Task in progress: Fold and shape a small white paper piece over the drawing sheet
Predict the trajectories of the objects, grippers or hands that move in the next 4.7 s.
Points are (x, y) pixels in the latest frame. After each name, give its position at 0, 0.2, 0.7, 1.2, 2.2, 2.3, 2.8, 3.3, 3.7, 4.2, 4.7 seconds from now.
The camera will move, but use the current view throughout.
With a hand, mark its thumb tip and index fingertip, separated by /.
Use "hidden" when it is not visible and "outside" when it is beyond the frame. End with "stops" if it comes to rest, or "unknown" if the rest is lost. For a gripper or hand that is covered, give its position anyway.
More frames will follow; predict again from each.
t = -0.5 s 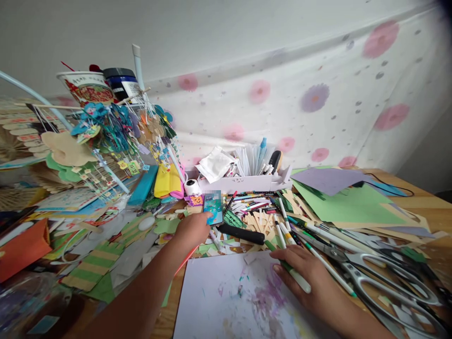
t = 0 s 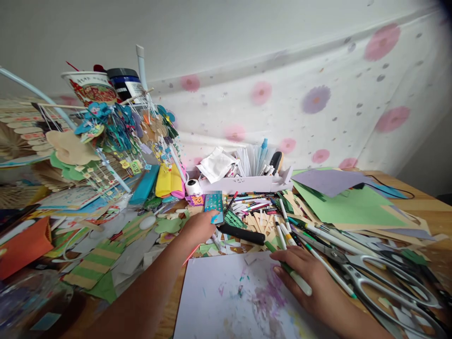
green-capped marker: (294, 276) (294, 273) (294, 254) (278, 240) (276, 237) stops
orange marker: (191, 253) (191, 253) (187, 257) (192, 254) (304, 292) (315, 279) (308, 272) (312, 277) (314, 265) (274, 275) (314, 228)
thin white pen: hidden hidden hidden hidden (127, 312) (127, 312) (127, 312) (137, 293) (186, 289) (252, 293) (324, 271)
crumpled white tissue: hidden hidden (158, 261) (158, 261) (158, 261) (158, 261) (138, 232) (148, 230) stops
left hand: (218, 221)/(216, 216) (207, 223)/(210, 218) (181, 264)/(180, 265) (188, 265)/(186, 267) (244, 317)/(242, 312) (206, 291)/(208, 279) (133, 250)/(130, 242) (132, 306)/(125, 317) (187, 284)/(178, 300) (263, 270)/(261, 282) (227, 272)/(230, 264)
right hand: (278, 267)/(269, 261) (279, 267)/(270, 260) (283, 253)/(280, 251) (286, 247)/(282, 236) (279, 300)/(275, 307) (285, 278)/(283, 288) (283, 269)/(282, 280) (280, 274)/(279, 279) (284, 255)/(285, 258) (269, 284)/(253, 269) (323, 236)/(302, 216)

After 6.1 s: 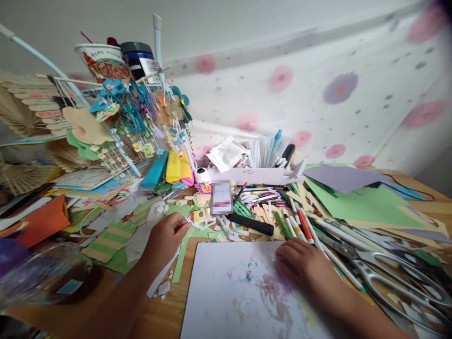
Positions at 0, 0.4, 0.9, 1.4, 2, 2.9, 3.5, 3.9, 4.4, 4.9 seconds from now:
smartphone: (222, 198) (222, 198) (224, 195) (234, 195) (243, 189) stops
purple and yellow paper ornament: (205, 188) (205, 188) (205, 188) (205, 188) (205, 188) (197, 191) (232, 228) (287, 258) (289, 262) (315, 269)
left hand: (189, 223)/(183, 230) (221, 222)/(205, 235) (232, 210)/(218, 187) (240, 207)/(223, 185) (232, 210)/(230, 198) (190, 189)/(187, 185) (218, 211)/(210, 212) (273, 239)/(264, 234) (269, 261)/(282, 262) (268, 282)/(286, 286)
right hand: (281, 259)/(278, 261) (279, 264)/(274, 259) (283, 261)/(274, 252) (283, 264)/(274, 255) (285, 264)/(275, 257) (284, 264)/(276, 263) (286, 264)/(277, 243) (289, 257)/(288, 245) (314, 242)/(312, 243) (328, 232)/(309, 237)

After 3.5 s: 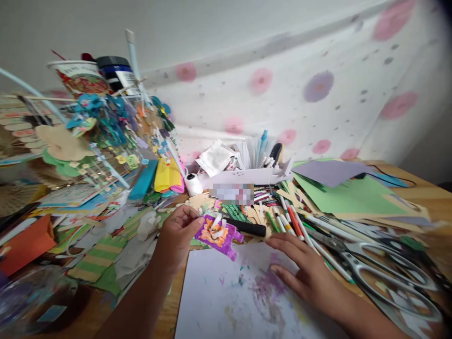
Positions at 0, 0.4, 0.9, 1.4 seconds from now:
purple and yellow paper ornament: (218, 234) (271, 260) (271, 263) (295, 269)
left hand: (204, 218)/(196, 220) (259, 242)/(250, 237) (255, 265)/(267, 265) (254, 287)/(270, 290)
right hand: (275, 266)/(265, 245) (275, 258)/(274, 246) (297, 241)/(295, 243) (308, 230)/(293, 236)

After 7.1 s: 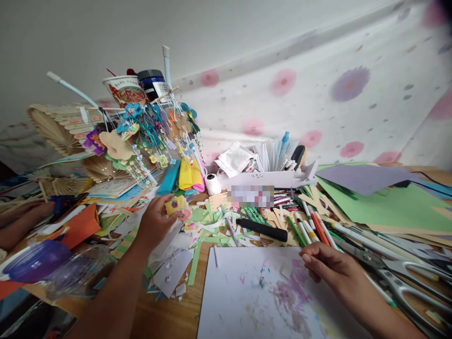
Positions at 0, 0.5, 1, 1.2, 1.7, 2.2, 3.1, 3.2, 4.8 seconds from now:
yellow and white paper piece: hidden (182, 213) (239, 231) (273, 248) (257, 258) (268, 278) (293, 244) (292, 247) hidden
pink and white paper piece: hidden (193, 223) (264, 244) (296, 267) (299, 257) (299, 259) (301, 260) (300, 264) (215, 207)
right hand: (302, 254)/(305, 267) (302, 256)/(305, 270) (303, 266)/(291, 250) (313, 262)/(289, 239) (303, 263)/(298, 243) (303, 267)/(299, 244) (304, 263)/(302, 259) (302, 267)/(301, 263) (296, 259)/(293, 258)

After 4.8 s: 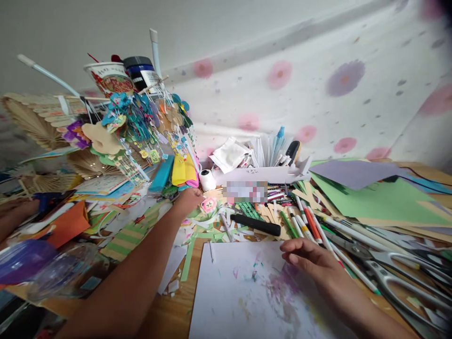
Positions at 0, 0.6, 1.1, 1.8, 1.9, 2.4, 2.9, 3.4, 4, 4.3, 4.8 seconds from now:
pink and white paper piece: (209, 203) (205, 197) (250, 234) (280, 261) (281, 262) (279, 259) (279, 259) (275, 255) (283, 262) stops
left hand: (204, 193)/(203, 191) (206, 195)/(205, 191) (246, 244)/(245, 222) (279, 266)/(279, 276) (278, 266)/(279, 275) (278, 267)/(276, 269) (278, 262)/(271, 267) (274, 258)/(266, 242) (279, 257)/(281, 256) (280, 256)/(279, 260) (277, 262)/(273, 249)
right hand: (288, 254)/(285, 253) (287, 255)/(285, 256) (291, 265)/(284, 247) (292, 259)/(288, 267) (293, 256)/(291, 269) (293, 261)/(287, 267) (292, 260)/(286, 266) (288, 272)/(281, 259) (292, 255)/(290, 266) (294, 258)/(292, 266) (291, 261)/(287, 265)

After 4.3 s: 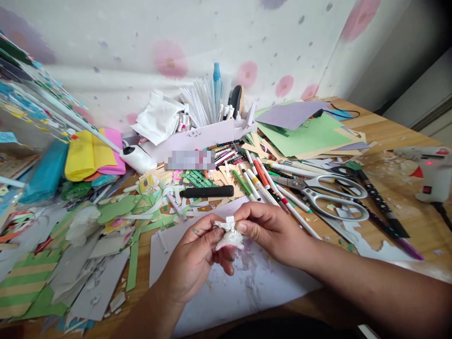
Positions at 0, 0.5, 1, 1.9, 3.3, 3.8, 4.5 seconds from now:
pink and white paper piece: (229, 234) (227, 232) (230, 244) (230, 224) (225, 225) (225, 226) (227, 230)
left hand: (225, 227)/(227, 229) (221, 236)/(219, 221) (223, 242)/(227, 242) (221, 231)/(222, 237) (222, 234)/(217, 232) (216, 235)/(220, 243) (222, 238)/(211, 220)
right hand: (236, 226)/(238, 233) (236, 227)/(234, 232) (236, 243)/(231, 234) (233, 228)/(242, 215) (241, 240)/(235, 250) (242, 237)/(236, 243) (236, 232)/(244, 230)

